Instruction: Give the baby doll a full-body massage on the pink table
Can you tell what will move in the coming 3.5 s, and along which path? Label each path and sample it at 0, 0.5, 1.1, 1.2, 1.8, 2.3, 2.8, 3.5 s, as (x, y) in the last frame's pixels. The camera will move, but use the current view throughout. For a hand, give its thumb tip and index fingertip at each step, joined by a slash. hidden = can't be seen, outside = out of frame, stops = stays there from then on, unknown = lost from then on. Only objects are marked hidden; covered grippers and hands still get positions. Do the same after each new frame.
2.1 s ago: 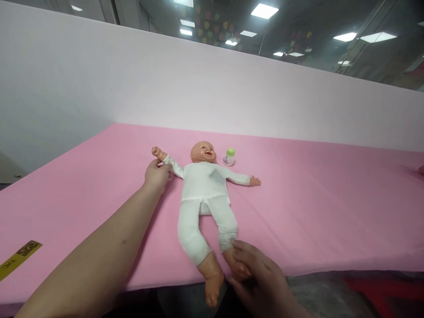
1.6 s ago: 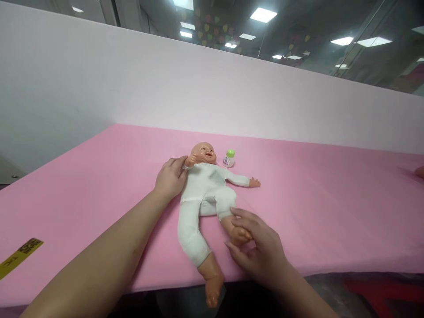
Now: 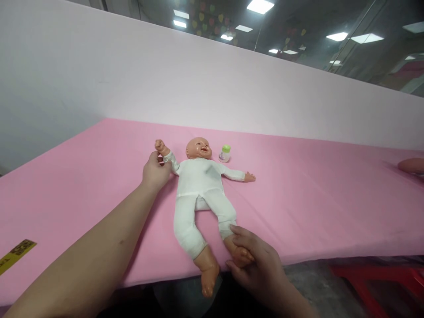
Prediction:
left hand: (170, 162)/(166, 154) (186, 170)/(196, 161) (188, 171)/(191, 158) (188, 169)/(189, 158) unknown
right hand: (235, 257)/(233, 241) (226, 214)/(227, 196) (224, 223)/(224, 204) (225, 232)/(225, 213) (229, 259)/(225, 241) (225, 259)/(223, 245) (222, 267)/(218, 251) (225, 172)/(219, 175)

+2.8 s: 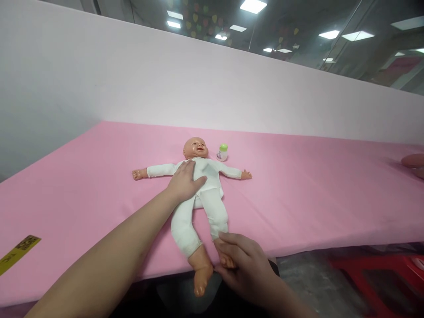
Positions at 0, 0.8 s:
right hand: (221, 261)/(217, 245) (222, 170)/(216, 173)

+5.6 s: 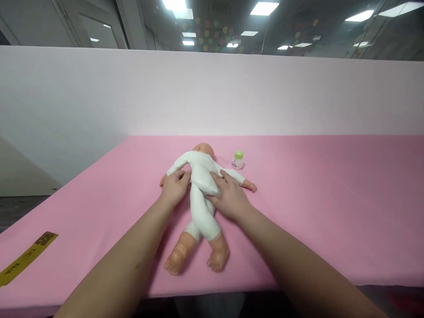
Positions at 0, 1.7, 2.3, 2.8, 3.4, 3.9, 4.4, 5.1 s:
baby doll in white bodysuit: (204, 179) (207, 180) (207, 183) (208, 187) (207, 187) (206, 188) (206, 187) (207, 192)
left hand: (192, 172)/(189, 183) (195, 190)/(195, 184) (204, 187)/(201, 191) (206, 190)/(204, 194) (207, 191)/(205, 193) (207, 190)/(203, 199) (207, 193)/(212, 188) (206, 191)/(208, 176)

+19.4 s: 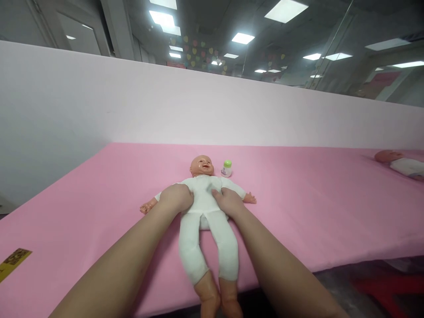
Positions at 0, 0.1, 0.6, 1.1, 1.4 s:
left hand: (194, 194)/(188, 201) (189, 199)/(185, 203) (187, 167)/(186, 169) (193, 158)/(193, 155) (199, 164)/(193, 157)
right hand: (214, 188)/(219, 197) (211, 191)/(217, 199) (213, 178)/(219, 179) unknown

